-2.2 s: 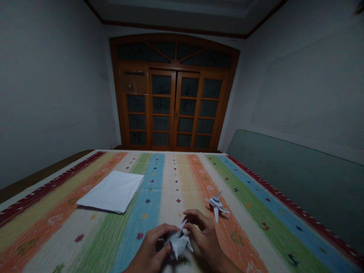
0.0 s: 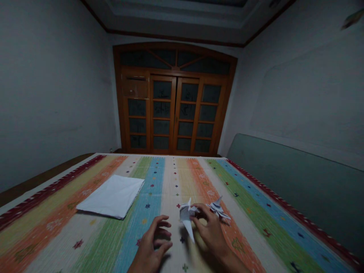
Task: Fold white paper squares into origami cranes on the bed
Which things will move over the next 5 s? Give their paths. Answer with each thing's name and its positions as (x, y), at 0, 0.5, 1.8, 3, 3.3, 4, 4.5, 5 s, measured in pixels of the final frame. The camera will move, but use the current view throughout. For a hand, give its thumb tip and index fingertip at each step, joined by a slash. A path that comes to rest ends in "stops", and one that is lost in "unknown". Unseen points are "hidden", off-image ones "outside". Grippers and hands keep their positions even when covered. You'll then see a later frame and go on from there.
white origami crane: (187, 215) (204, 203) (214, 200) stops
white paper square: (113, 195) (113, 195) (111, 193) (169, 224) (171, 229) (171, 232) (171, 232) (173, 228)
left hand: (171, 243)/(169, 221) (173, 240)/(171, 240) (119, 209)/(122, 205) (161, 271)/(163, 270) (162, 258)/(168, 242) (155, 237)/(163, 218) (140, 229)/(155, 222) (147, 227)/(154, 226)
right hand: (191, 216)/(189, 210) (211, 203)/(207, 195) (189, 231)/(185, 216) (186, 249)/(178, 229) (183, 261)/(175, 228) (185, 239)/(179, 219) (201, 232)/(186, 219) (202, 238)/(185, 223)

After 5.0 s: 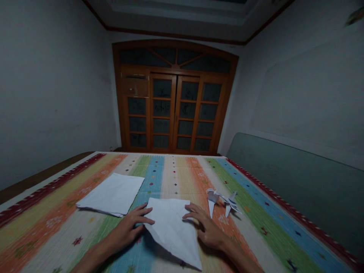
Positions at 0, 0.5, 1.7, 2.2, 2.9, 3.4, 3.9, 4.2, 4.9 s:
white paper square: (171, 226) (170, 214) (169, 220) (170, 229) (169, 231) (170, 229) (172, 228) (173, 230) (172, 220)
left hand: (146, 224)/(153, 223) (150, 216)/(149, 225) (154, 231)/(159, 230) (158, 231)/(158, 236) (159, 231)/(162, 219) (156, 228)/(162, 215) (160, 242)/(172, 227) (162, 241)/(171, 226) (155, 220)/(161, 214)
right hand: (200, 235)/(183, 221) (187, 220)/(188, 228) (183, 242)/(178, 227) (180, 249)/(177, 241) (178, 259)/(171, 247) (182, 257)/(173, 243) (178, 260)/(167, 240) (179, 257)/(172, 232) (190, 219)/(193, 204)

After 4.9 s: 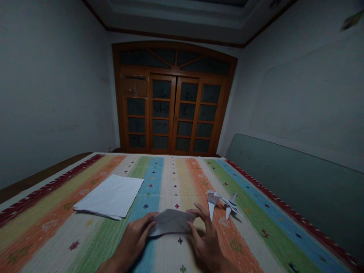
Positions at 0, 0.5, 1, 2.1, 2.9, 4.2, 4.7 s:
white paper square: (171, 223) (172, 234) (170, 237) (165, 238) (166, 237) (168, 241) (165, 242)
left hand: (154, 223)/(161, 217) (158, 233)/(164, 228) (158, 244)/(167, 220) (163, 255)/(170, 222) (161, 255)/(168, 225) (153, 238)/(167, 226) (152, 237)/(162, 231)
right hand: (190, 222)/(192, 206) (189, 222)/(190, 203) (186, 244)/(176, 220) outside/(165, 237) (176, 252)/(169, 247) (179, 248)/(175, 222) (188, 253)/(170, 229)

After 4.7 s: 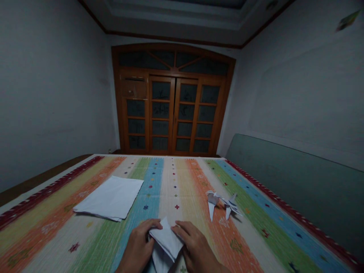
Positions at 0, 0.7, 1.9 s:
left hand: (152, 238)/(163, 232) (159, 267)/(170, 228) (163, 234)/(168, 222)
right hand: (188, 254)/(171, 230) (179, 261)/(167, 233) (181, 231)/(176, 220)

